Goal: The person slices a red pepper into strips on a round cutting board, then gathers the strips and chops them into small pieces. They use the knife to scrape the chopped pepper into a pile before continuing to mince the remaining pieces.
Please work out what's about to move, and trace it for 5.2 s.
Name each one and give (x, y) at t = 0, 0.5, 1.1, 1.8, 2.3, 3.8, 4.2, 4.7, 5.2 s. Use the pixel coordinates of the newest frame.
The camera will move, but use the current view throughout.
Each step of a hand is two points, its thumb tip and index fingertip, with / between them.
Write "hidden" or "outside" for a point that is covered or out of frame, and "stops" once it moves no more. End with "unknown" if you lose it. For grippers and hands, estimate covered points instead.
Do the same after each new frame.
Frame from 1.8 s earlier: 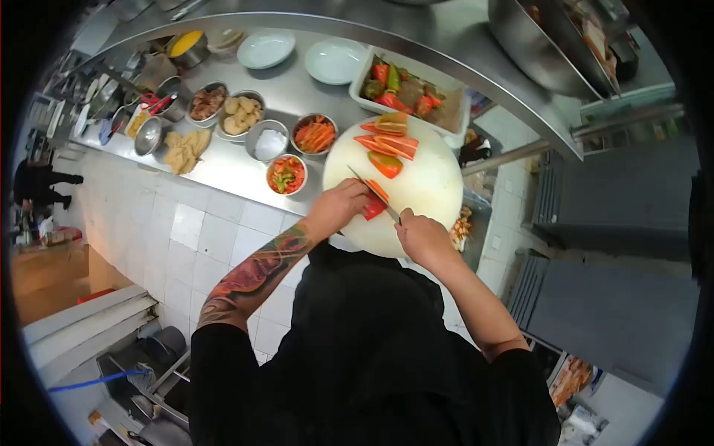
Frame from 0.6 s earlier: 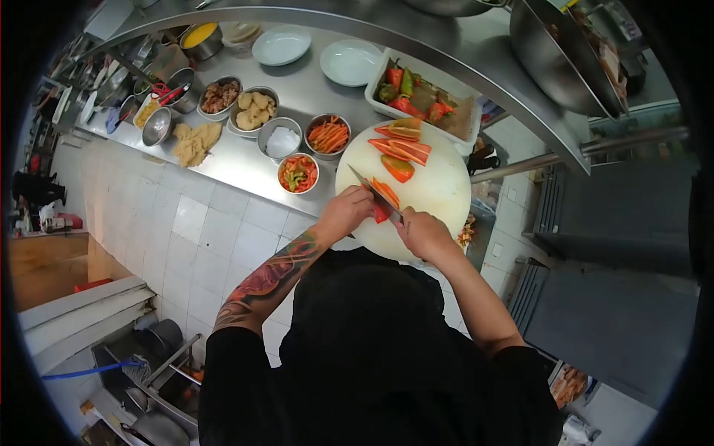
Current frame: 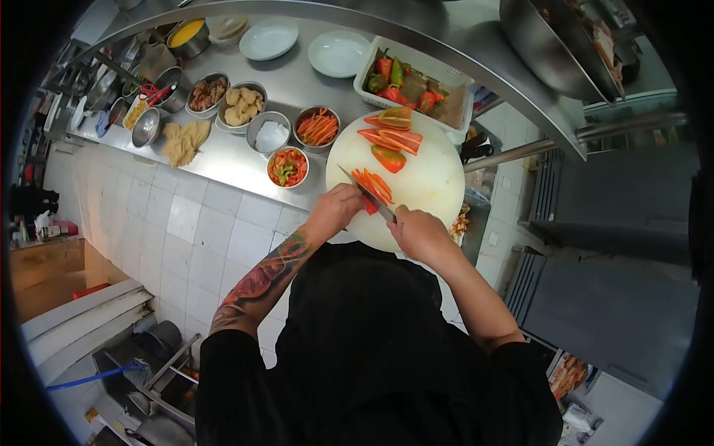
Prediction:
chef's knife: (371, 197) (378, 195) (378, 214) (394, 196) (397, 206) (374, 194) (375, 207) stops
orange-green pepper piece: (388, 158) (388, 158) (389, 166) (381, 204) (382, 207) (377, 211) (373, 211) (371, 214) (367, 214)
left hand: (358, 208)/(362, 205) (362, 210)/(365, 205) (380, 173)/(400, 159) (368, 214)/(382, 202) (371, 216)/(376, 209) (369, 217)/(368, 211) (363, 216)/(365, 213) stops
right hand: (390, 225)/(401, 221) (393, 221)/(403, 219) (387, 229)/(396, 230) (412, 221)/(421, 218) (416, 237)/(424, 236) (395, 228)/(404, 223) (391, 231)/(401, 228) (391, 232)/(400, 229) (387, 233)/(395, 228)

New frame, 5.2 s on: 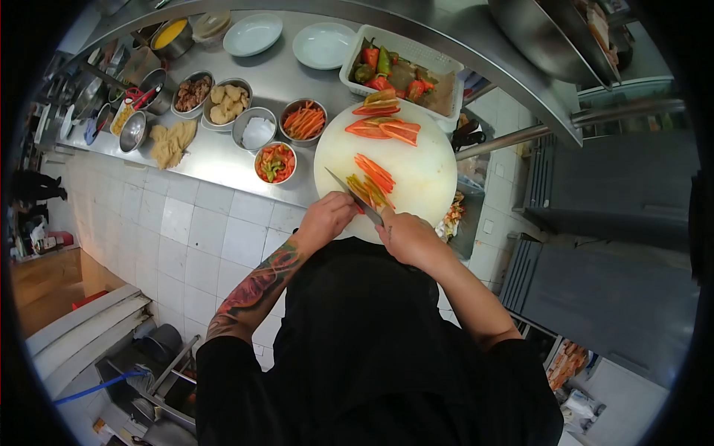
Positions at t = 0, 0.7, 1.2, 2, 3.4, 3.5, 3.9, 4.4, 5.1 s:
chef's knife: (360, 202) (370, 210) (381, 190) (376, 195) (368, 194) (374, 197) (371, 200) (359, 195) (362, 209)
long red pepper piece: (400, 132) (407, 136) (369, 204) (370, 206) (364, 209) (367, 209) (365, 209) (364, 211) (361, 214)
left hand: (352, 215)/(356, 209) (399, 141)/(404, 134) (362, 212)/(369, 199) (359, 212)/(368, 203) (353, 217)/(360, 207) (357, 215)/(362, 205) (357, 216)/(360, 206) (356, 215)/(358, 209) (354, 220)/(359, 216)
right hand: (379, 226)/(386, 220) (387, 224)/(393, 218) (400, 211)/(410, 205) (400, 225)/(405, 221) (389, 219)/(398, 213) (396, 222)/(404, 216) (396, 226)/(403, 220) (385, 223)/(392, 218) (382, 234)/(391, 228)

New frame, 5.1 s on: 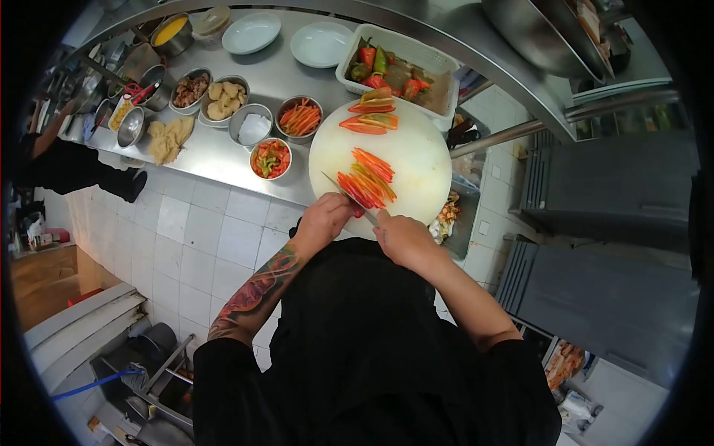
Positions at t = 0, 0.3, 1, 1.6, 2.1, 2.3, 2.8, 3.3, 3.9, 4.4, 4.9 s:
chef's knife: (356, 204) (353, 200) (370, 204) (377, 213) (435, 208) (427, 204) (406, 200) (403, 187) (398, 185) (397, 183) (390, 174)
bunch of cut pepper strips: (368, 178) (368, 178) (368, 178) (368, 178) (373, 193) (380, 184) stops
left hand: (349, 216)/(354, 212) (351, 218)/(354, 212) (350, 227)/(350, 220) (353, 191)/(357, 173) (355, 205)/(390, 180) (375, 203)/(389, 170) (384, 203)/(375, 166) (385, 201)/(385, 182) (380, 200)/(382, 188) (379, 201)/(381, 190) (382, 206)/(382, 193)
right hand: (376, 229)/(385, 224) (374, 228)/(382, 221) (391, 241)/(388, 215) (397, 254)/(390, 230) (438, 241)/(438, 224) (429, 235)/(431, 220) (417, 225)/(418, 212) (421, 220)/(431, 216) (418, 215)/(427, 216) (417, 212)/(427, 212) (410, 200)/(416, 199)

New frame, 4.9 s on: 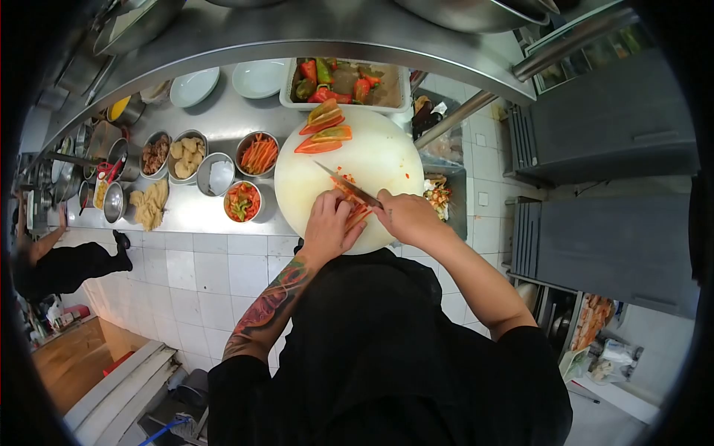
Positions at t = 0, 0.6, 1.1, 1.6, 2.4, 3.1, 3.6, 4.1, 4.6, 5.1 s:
chef's knife: (353, 187) (353, 199) (343, 195) (337, 195) (332, 198) (345, 214) (341, 217) (325, 212) (327, 216) (332, 209)
bunch of cut pepper strips: (351, 203) (348, 194) (346, 195) (343, 193) (340, 193) (340, 196) stops
left hand: (356, 219)/(351, 209) (350, 216)/(348, 206) (349, 220)/(344, 208) (347, 221)/(342, 211) (343, 222)/(341, 213) (340, 228)/(336, 220) (337, 229)/(333, 223) stops
right hand: (379, 208)/(387, 204) (378, 225)/(388, 220) (374, 220)/(380, 218) (365, 212)/(371, 208) (365, 216)/(370, 212) (380, 235)/(385, 232) (371, 235)/(379, 233) (357, 231)/(363, 229) (358, 231)/(363, 227) (359, 231)/(367, 224)

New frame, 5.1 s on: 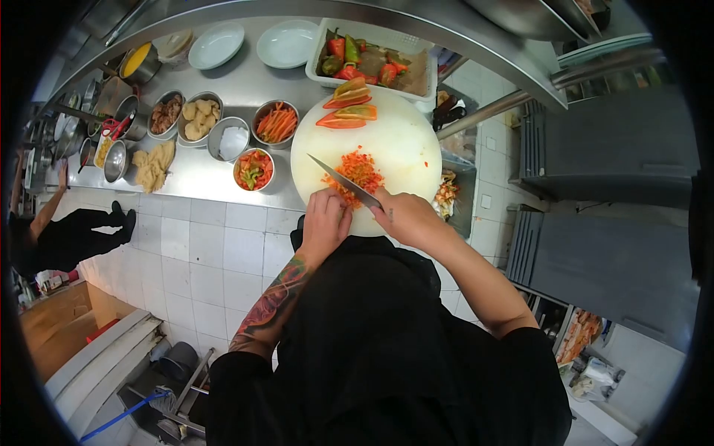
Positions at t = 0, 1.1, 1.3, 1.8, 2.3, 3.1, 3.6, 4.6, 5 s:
chef's knife: (350, 186) (333, 203) (340, 199) (384, 210) (422, 175) (389, 208) (384, 199) (406, 204) (446, 201)
bunch of cut pepper strips: (356, 178) (353, 179) (353, 179) (362, 176) (356, 177) (367, 187) (368, 167) (233, 140) (233, 140)
left hand: (347, 210)/(343, 204) (332, 222)/(334, 218) (334, 219)/(337, 216) (386, 219)/(395, 190) (371, 218)/(355, 175) (379, 200)/(370, 159) (364, 145)/(370, 143) (219, 111)/(226, 117) (233, 136)/(236, 129)
right hand: (375, 212)/(384, 206) (367, 228)/(368, 222) (367, 219)/(371, 211) (408, 231)/(412, 218) (440, 205)/(438, 188) (383, 231)/(383, 233) (375, 244)/(379, 241) (399, 242)/(401, 231) (445, 222)/(452, 206)

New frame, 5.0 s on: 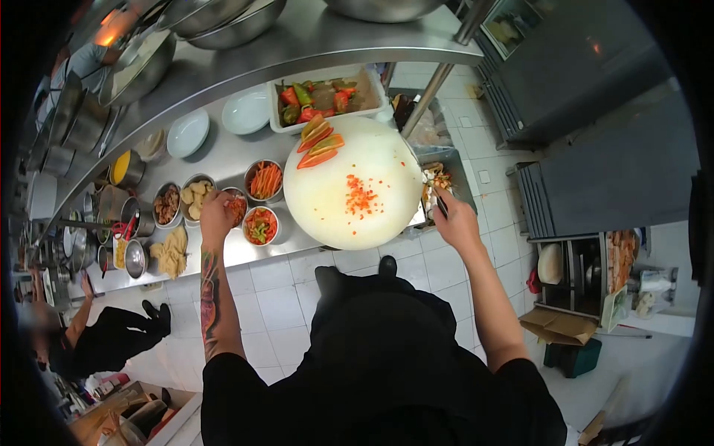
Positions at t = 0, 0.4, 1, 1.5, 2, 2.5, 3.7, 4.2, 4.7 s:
chef's knife: (430, 186) (376, 199) (379, 211) (249, 217) (399, 189) (387, 206) (386, 204) (366, 192) (353, 196)
red pepper wedge: (317, 159) (317, 159) (317, 159) (317, 159) (317, 159) (309, 193) (350, 212) stops
left hand: (232, 204)/(233, 197) (356, 234)/(340, 199) (374, 194)/(366, 172) (232, 183)/(227, 169) (267, 182)/(267, 176) (305, 199)/(302, 199) (356, 222)/(353, 206) stops
right hand: (436, 205)/(437, 189) (397, 229)/(389, 211) (378, 235)/(379, 237) (261, 244)/(262, 235) (409, 219)/(412, 213) (414, 224)/(410, 217) (413, 215)/(413, 207) (397, 208)/(404, 200) (383, 206)/(393, 199)

